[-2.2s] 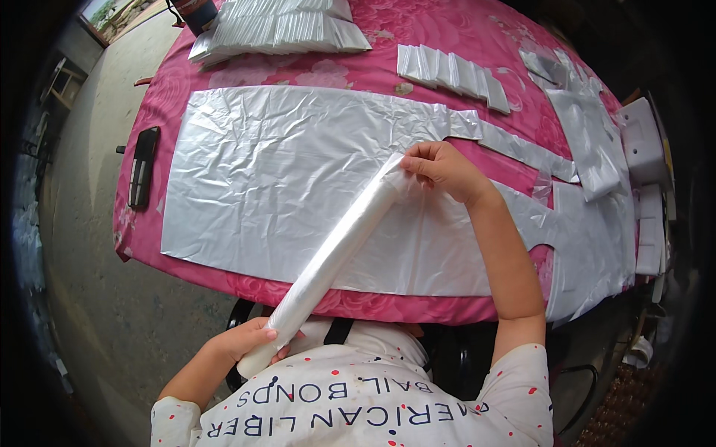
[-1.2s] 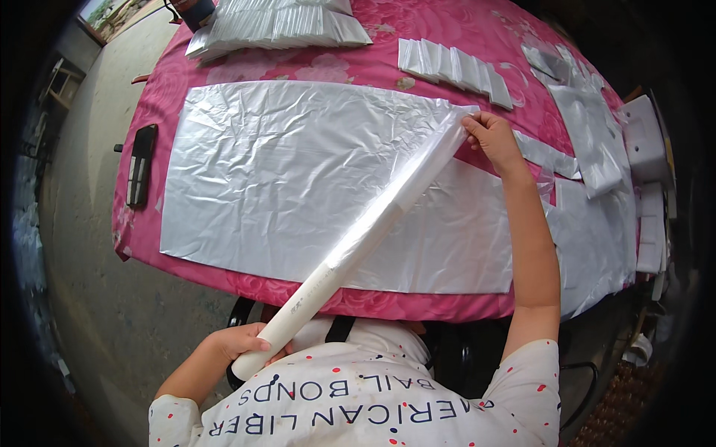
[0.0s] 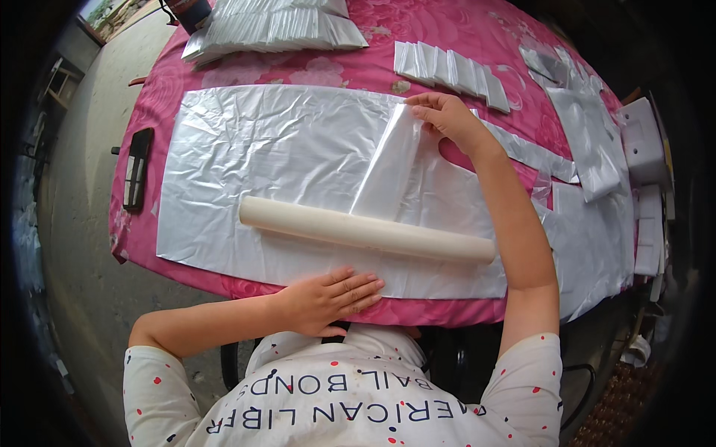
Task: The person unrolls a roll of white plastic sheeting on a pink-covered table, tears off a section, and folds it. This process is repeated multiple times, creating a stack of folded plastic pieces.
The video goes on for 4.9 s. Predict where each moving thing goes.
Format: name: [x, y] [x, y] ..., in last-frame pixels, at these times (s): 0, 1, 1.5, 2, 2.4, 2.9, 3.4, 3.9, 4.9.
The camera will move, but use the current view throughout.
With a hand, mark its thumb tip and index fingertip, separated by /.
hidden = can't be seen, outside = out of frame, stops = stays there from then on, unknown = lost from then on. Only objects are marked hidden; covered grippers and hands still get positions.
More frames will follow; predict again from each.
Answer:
white plastic tube: [367, 231] [390, 242] [391, 125] stops
thin white plastic sheet: [378, 192] [376, 195] [366, 209] [362, 233] [362, 239] [370, 194] [371, 184] [372, 183] [370, 255]
left hand: [348, 335]/[377, 292] [348, 316]/[381, 292] [354, 319]/[382, 302] [337, 322]/[356, 312] [336, 297]/[357, 245] [357, 261]/[344, 192] [382, 268]/[366, 208] [362, 250]/[367, 211] [343, 287]/[365, 269]
right hand: [413, 109]/[411, 105] [412, 255]/[397, 224] [403, 139]/[390, 109] [385, 272]/[359, 251] [381, 260]/[368, 245] [383, 215]/[389, 228] [380, 229]/[391, 214] [386, 226]/[378, 191] [393, 277]/[383, 265]

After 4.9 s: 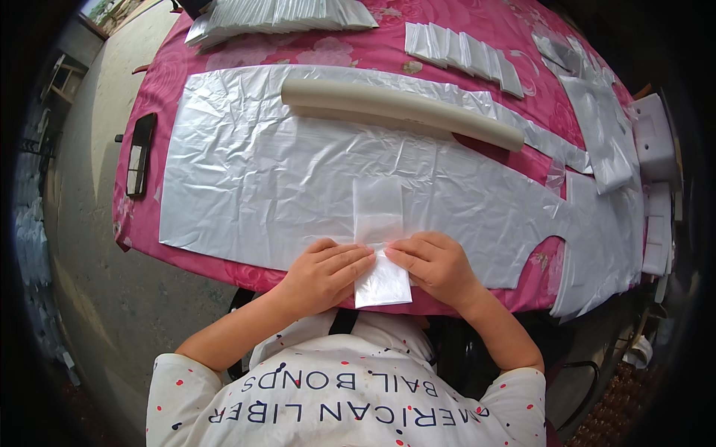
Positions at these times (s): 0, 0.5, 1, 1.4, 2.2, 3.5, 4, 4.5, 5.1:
white plastic tube: [405, 105] [405, 105] [405, 105] [405, 105] [405, 105] [405, 105] [405, 105] [405, 105] [399, 167]
thin white plastic sheet: [380, 240] [375, 210] [387, 209] [386, 209] [319, 308] [523, 81] stops
left hand: [351, 273]/[375, 255] [354, 224]/[343, 177] [402, 253]/[377, 182] [400, 254]/[371, 178] [309, 317]/[310, 302] [350, 319]/[363, 296] [340, 332]/[354, 312] [345, 333]/[360, 314] [376, 244]/[383, 191]
right hand: [404, 264]/[393, 251] [399, 220]/[401, 230] [398, 222]/[404, 232] [407, 238]/[415, 212] [320, 297]/[327, 288] unknown

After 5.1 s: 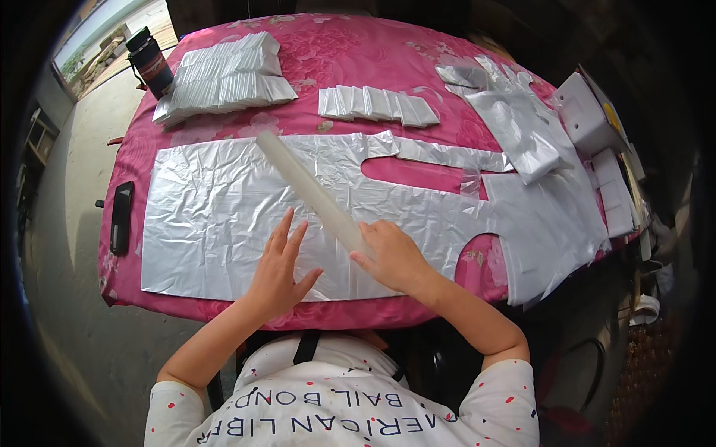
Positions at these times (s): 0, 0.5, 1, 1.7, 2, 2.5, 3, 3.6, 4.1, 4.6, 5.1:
white plastic tube: [327, 208] [339, 238] [343, 239] [352, 244] [349, 241] [350, 244] [360, 247] stops
thin white plastic sheet: [313, 223] [313, 223] [313, 223] [376, 230] [364, 228] [287, 235] [290, 224] [289, 222] [292, 219] [297, 219] [280, 209]
left hand: [316, 271]/[310, 225] [357, 268]/[356, 224] [357, 272]/[348, 215] [365, 275]/[362, 221] [373, 269]/[374, 250] [193, 256]/[196, 256] [212, 222]/[219, 198] [341, 259]/[339, 222] [343, 258]/[340, 223] stops
right hand: [358, 254]/[362, 223] [479, 209]/[492, 189] [461, 235]/[468, 212] [503, 240]/[510, 240] [369, 292]/[374, 277] [354, 336]/[376, 323] [353, 339]/[364, 332] [355, 290]/[372, 299] [385, 144]/[380, 139] [527, 140]/[520, 133] [193, 194]/[190, 178]

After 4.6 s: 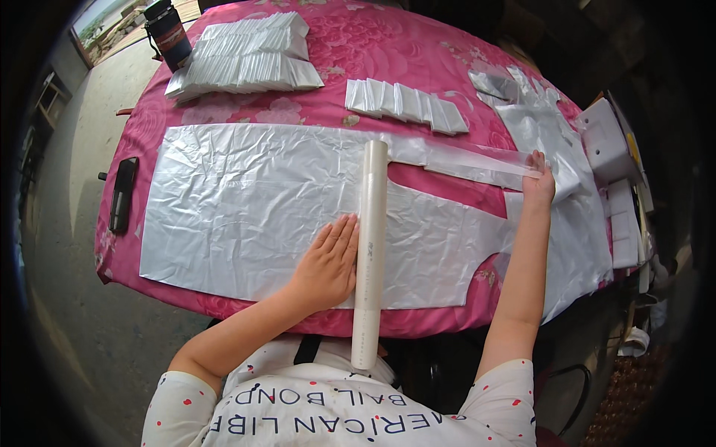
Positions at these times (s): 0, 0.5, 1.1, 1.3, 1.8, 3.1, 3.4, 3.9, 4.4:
white plastic tube: [371, 251] [371, 251] [369, 249] [372, 249] [246, 235] [247, 186] [286, 237] [280, 285] [278, 292]
thin white plastic sheet: [304, 212] [290, 205] [262, 209] [262, 209] [239, 232] [257, 179] [291, 229] [287, 272] [302, 258]
left hand: [355, 264]/[356, 226] [356, 263]/[357, 226] [333, 154]/[352, 157] [338, 148]/[361, 165] [162, 194]/[186, 190] [233, 297]/[222, 259] [258, 309]/[276, 308] [240, 345]/[267, 354] [240, 355]/[264, 357]
right hand: [548, 160]/[542, 151] [197, 184]/[196, 165] [364, 260]/[363, 227] [381, 270]/[379, 235] [216, 353]/[191, 325] [215, 173]/[233, 162] [280, 185]/[292, 175] [350, 173]/[344, 176] [367, 165]/[369, 174]

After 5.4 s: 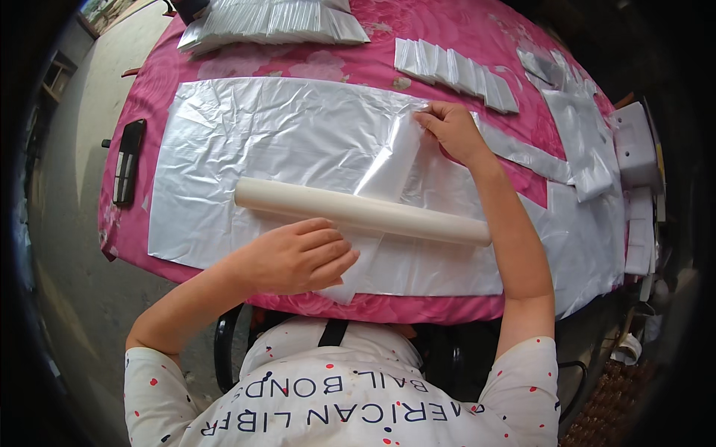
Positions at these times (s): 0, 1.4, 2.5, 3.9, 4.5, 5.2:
white plastic tube: [364, 212] [374, 196] [384, 130] stops
thin white plastic sheet: [378, 192] [376, 220] [376, 238] [383, 195] [377, 237] [379, 205]
left hand: [331, 280]/[353, 242] [361, 317]/[387, 295] [351, 303]/[379, 264] [362, 234]/[378, 205] [344, 273]/[372, 245] [373, 223]/[367, 166]
right hand: [415, 117]/[416, 123] [416, 206]/[397, 178] [393, 268]/[378, 250] [401, 226]/[391, 202] [397, 257]/[385, 244] [386, 210]/[396, 227]

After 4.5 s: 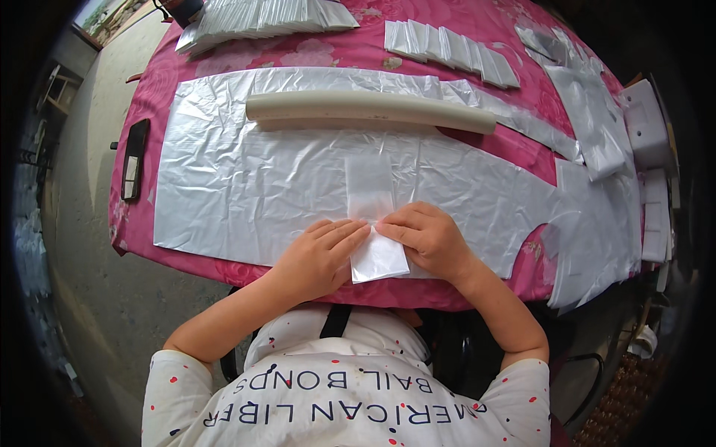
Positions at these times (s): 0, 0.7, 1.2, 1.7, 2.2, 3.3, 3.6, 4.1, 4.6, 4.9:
thin white plastic sheet: [374, 218] [376, 185] [378, 188] [351, 194] [263, 305] [473, 74] hidden hidden hidden hidden
small stack of folded plastic pieces: [451, 49] [451, 49] [451, 49] [451, 49] [451, 49] [435, 58] [425, 51] [427, 101] [400, 184] [394, 181]
left hand: [342, 257]/[368, 226] [370, 204]/[358, 145] [396, 235]/[364, 161] [295, 314]/[304, 310] [273, 313]/[273, 305] [405, 38]/[379, 44] [427, 44]/[413, 47] [435, 153]/[401, 65] [405, 223]/[368, 123] [392, 209]/[359, 125]
right hand: [396, 239]/[382, 225] [384, 191]/[396, 209] [396, 213]/[405, 207] [320, 213]/[314, 175] [272, 313]/[247, 291] [471, 68]/[478, 69] [422, 54]/[432, 53] [405, 149]/[460, 66] [383, 208]/[411, 136] [387, 211]/[409, 137]

